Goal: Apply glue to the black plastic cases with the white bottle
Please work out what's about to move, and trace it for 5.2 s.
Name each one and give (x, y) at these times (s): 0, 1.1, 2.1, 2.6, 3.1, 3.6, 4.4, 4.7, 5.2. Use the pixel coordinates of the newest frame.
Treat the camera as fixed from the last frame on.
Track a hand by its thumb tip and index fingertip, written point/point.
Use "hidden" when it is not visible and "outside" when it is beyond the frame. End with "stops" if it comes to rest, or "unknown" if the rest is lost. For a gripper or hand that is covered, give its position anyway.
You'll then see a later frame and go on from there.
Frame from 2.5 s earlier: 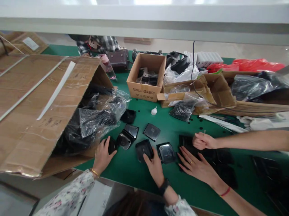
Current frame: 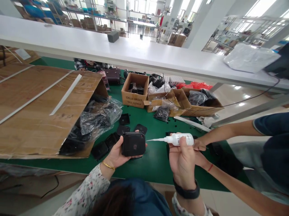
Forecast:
white glue bottle: (179, 140) (168, 130) (162, 126) (163, 130) (157, 154) (166, 158) (151, 153) (174, 124) (165, 163)
black plastic case: (134, 144) (130, 142) (132, 141) (132, 141) (133, 141) (135, 142) (136, 142) (135, 143) (137, 138)
left hand: (122, 133)/(137, 132) (117, 134)/(134, 129) (119, 133)/(134, 127) (120, 135)/(135, 127) (121, 134)/(136, 128) (122, 132)/(141, 132) (129, 136)/(136, 127) (123, 131)/(140, 129) (126, 127)/(141, 127)
right hand: (183, 136)/(181, 135) (163, 128)/(166, 125) (152, 129)/(155, 122) (152, 133)/(153, 126) (147, 149)/(148, 140) (151, 155)/(159, 147) (146, 149)/(141, 141) (170, 122)/(171, 119) (156, 156)/(165, 152)

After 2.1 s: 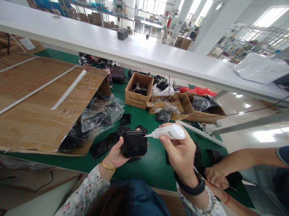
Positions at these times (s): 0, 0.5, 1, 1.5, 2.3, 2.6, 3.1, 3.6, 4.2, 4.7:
white glue bottle: (169, 133) (171, 138) (164, 163) (172, 168) (158, 160) (182, 131) (171, 170) (184, 145) (203, 163) (184, 151)
black plastic case: (135, 144) (136, 145) (137, 144) (138, 145) (139, 146) (138, 146) (140, 141) (140, 141) (155, 148) (155, 148)
left hand: (122, 135)/(138, 129) (123, 137)/(138, 130) (125, 136)/(139, 131) (125, 134)/(145, 135) (133, 139)/(140, 130) (126, 133)/(143, 132) (130, 129)/(145, 130) (132, 128)/(146, 129) (156, 142)/(155, 140) (137, 156)/(134, 140)
right hand: (159, 135)/(163, 128) (160, 140)/(162, 133) (153, 157)/(158, 149) (158, 163)/(168, 157) (153, 156)/(149, 147) (179, 130)/(179, 126) (160, 163)/(172, 161) (177, 144)/(181, 139) (211, 164)/(207, 163) (190, 150)/(187, 150)

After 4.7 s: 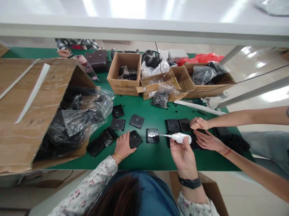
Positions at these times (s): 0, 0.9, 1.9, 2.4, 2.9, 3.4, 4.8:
white glue bottle: (181, 138) (180, 140) (174, 136) (168, 137) (157, 139) (143, 154) (166, 169)
black plastic case: (135, 139) (134, 133) (129, 135) (127, 131) (123, 129) (120, 129) (124, 135)
left hand: (135, 147)/(129, 132) (135, 142)/(134, 123) (133, 140)/(126, 120) (132, 136)/(123, 117) (129, 134)/(119, 115) (127, 134)/(116, 114) (131, 143)/(117, 119)
right hand: (188, 137)/(185, 136) (186, 138)/(181, 137) (172, 134)/(171, 130) (157, 139)/(161, 129) (144, 141)/(148, 132) (131, 152)/(132, 142) (153, 171)/(159, 156)

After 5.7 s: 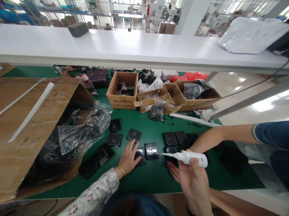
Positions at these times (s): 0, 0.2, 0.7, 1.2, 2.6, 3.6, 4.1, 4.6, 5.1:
white glue bottle: (191, 158) (192, 159) (184, 154) (166, 145) (159, 137) (145, 154) (139, 161) (136, 177) (154, 160)
black plastic case: (134, 135) (139, 136) (133, 180) (116, 151) (122, 142) (118, 145) (115, 145) (118, 148) (120, 148)
left hand: (137, 157)/(139, 141) (135, 144)/(143, 131) (134, 172)/(137, 163) (115, 144)/(115, 145) (119, 140)/(118, 139) (117, 142)/(114, 141) (116, 142)/(112, 141) (115, 141)/(117, 140) (115, 140)/(117, 140)
right hand: (195, 155)/(191, 152) (197, 158)/(190, 153) (193, 153)/(187, 149) (174, 142)/(170, 141) (150, 138)/(154, 131) (133, 154)/(135, 143) (130, 159)/(130, 149) (130, 168)/(131, 162) (142, 159)/(149, 148)

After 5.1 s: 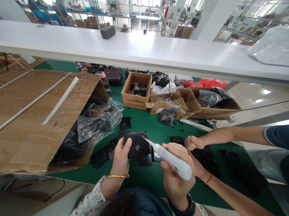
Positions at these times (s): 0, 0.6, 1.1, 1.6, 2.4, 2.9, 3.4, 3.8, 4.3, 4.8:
white glue bottle: (174, 161) (184, 136) (210, 162) (188, 145) (186, 144) (183, 144) (176, 147) (165, 154) (160, 169) (172, 162)
black plastic case: (136, 145) (137, 143) (154, 135) stops
black plastic case: (125, 123) (125, 123) (125, 123) (135, 127) (141, 148) (140, 149) (139, 146) (139, 146) (140, 148) (141, 148)
left hand: (132, 137)/(132, 137) (134, 135)/(133, 132) (149, 128)/(145, 120) (133, 120)/(138, 120) (136, 143)/(143, 133) (135, 146)/(142, 132) (133, 146)/(139, 131) (133, 146)/(137, 130) (133, 142)/(140, 135) (135, 143)/(142, 136)
right hand: (161, 159)/(169, 150) (178, 137)/(179, 130) (209, 160)/(204, 155) (196, 141)/(192, 141) (184, 141)/(183, 138) (175, 143)/(178, 137) (164, 145)/(168, 138) (154, 151)/(157, 142) (151, 162)/(156, 155) (158, 160)/(166, 151)

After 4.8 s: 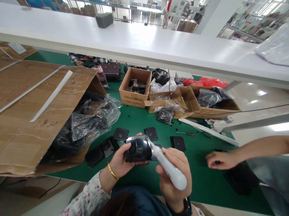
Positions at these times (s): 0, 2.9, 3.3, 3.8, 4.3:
white glue bottle: (171, 169) hidden (187, 153) (184, 150) (183, 156)
black plastic case: (138, 149) (141, 143) (141, 143) hidden hidden
black plastic case: (121, 134) (111, 161) (128, 161) (128, 160) (127, 159)
left hand: (132, 145)/(140, 136) (115, 151)/(112, 139) (124, 152)/(118, 137) stops

